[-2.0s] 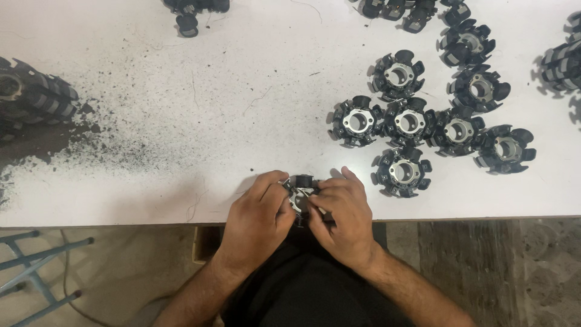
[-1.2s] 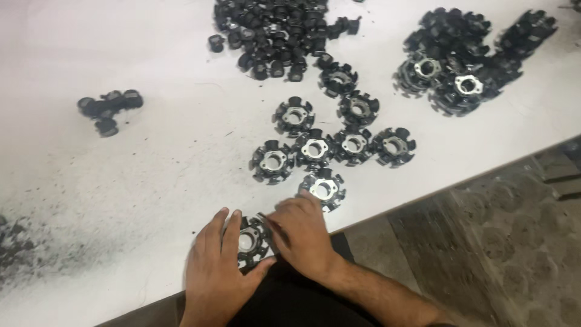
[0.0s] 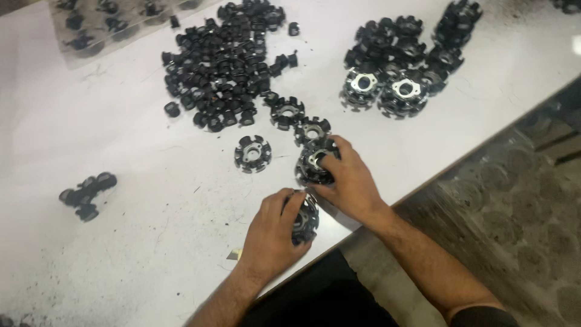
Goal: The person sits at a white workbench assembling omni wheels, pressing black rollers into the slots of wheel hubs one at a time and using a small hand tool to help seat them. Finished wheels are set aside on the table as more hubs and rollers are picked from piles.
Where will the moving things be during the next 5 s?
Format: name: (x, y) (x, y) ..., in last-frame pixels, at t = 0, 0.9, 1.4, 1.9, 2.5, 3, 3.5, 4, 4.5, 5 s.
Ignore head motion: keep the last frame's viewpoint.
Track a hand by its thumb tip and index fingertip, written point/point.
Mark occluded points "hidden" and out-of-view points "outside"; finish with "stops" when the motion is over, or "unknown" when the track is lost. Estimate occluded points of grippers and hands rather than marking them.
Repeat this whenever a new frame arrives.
black wheel hub with metal centre: (299, 219) (366, 150) (359, 114) stops
black wheel hub with metal centre: (320, 159) (389, 113) (411, 79) (411, 79) (411, 79) hidden hidden hidden hidden hidden
black wheel hub with metal centre: (252, 153) (252, 153) (272, 123) (285, 161) hidden hidden hidden hidden hidden hidden
black wheel hub with metal centre: (312, 134) (312, 134) (313, 134) (376, 180) (414, 118) hidden hidden hidden hidden (409, 114)
black wheel hub with metal centre: (287, 113) (287, 113) (287, 113) (288, 168) hidden hidden hidden hidden hidden hidden
small blade tool with pale taped handle: (235, 255) (235, 255) (235, 255) (235, 255) (235, 255) (234, 267) (233, 278) (232, 290) (263, 229) (217, 246)
black wheel hub with metal centre: hidden hidden hidden hidden hidden outside outside outside (201, 260) (225, 258)
stack of black wheel hubs: hidden hidden hidden hidden hidden outside outside outside outside (142, 259)
left hand: (308, 239)/(302, 194) (369, 173)/(378, 126) (292, 135)/(270, 101) (298, 181)/(291, 142) (357, 217)/(354, 177) (96, 239)/(91, 232) (252, 307)/(235, 247) (19, 276)/outside outside (232, 297)/(164, 257)
right hand: (316, 187)/(328, 163) (370, 136)/(386, 117) (316, 162)/(321, 141) (364, 205)/(376, 181) (401, 148)/(433, 112) (266, 243)/(263, 229) (209, 189)/(215, 178) (257, 263)/(259, 262) (289, 208)/(283, 206) (241, 233)/(237, 227)

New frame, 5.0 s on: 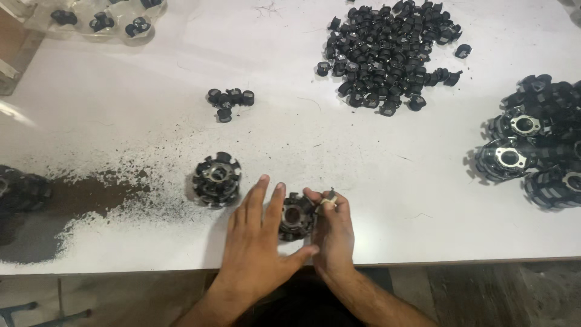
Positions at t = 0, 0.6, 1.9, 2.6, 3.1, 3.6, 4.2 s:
small blade tool with pale taped handle: (328, 201) (380, 225) (353, 250) (354, 251) (360, 247) (358, 240) (361, 239)
black wheel hub with metal centre: (293, 216) (310, 246) (320, 248) (324, 248) stops
left hand: (302, 251)/(270, 185) (332, 271)/(317, 212) (323, 249)/(323, 241) (328, 249)/(323, 246) (322, 244)/(316, 231) (331, 243)/(324, 228) (325, 237)/(324, 226)
right hand: (329, 203)/(325, 196) (372, 234)/(382, 223) (339, 259)/(344, 249) (343, 259)/(347, 250) (353, 254)/(360, 247) (346, 247)/(351, 239) (345, 248)/(350, 240)

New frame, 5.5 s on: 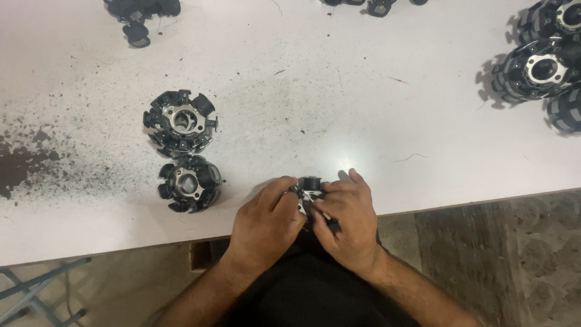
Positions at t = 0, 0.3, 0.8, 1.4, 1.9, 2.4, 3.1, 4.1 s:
small blade tool with pale taped handle: (322, 213) (326, 202) (364, 200) (321, 188) (319, 208) stops
black wheel hub with metal centre: (306, 202) (312, 196) (378, 128) stops
black wheel hub with metal centre: (188, 183) (188, 183) (261, 198) (290, 197) stops
left hand: (296, 207)/(291, 200) (302, 216)/(296, 202) (300, 213)/(251, 176) (296, 204)/(288, 191) (292, 206)/(288, 198) (293, 199)/(286, 200) (290, 200)/(283, 191) (294, 200)/(285, 199)
right hand: (313, 211)/(320, 203) (321, 199)/(324, 192) (358, 203)/(372, 194) (315, 191)/(320, 181) (312, 207)/(314, 198) (310, 207)/(314, 198) (307, 209)/(310, 200) (310, 209)/(315, 199)

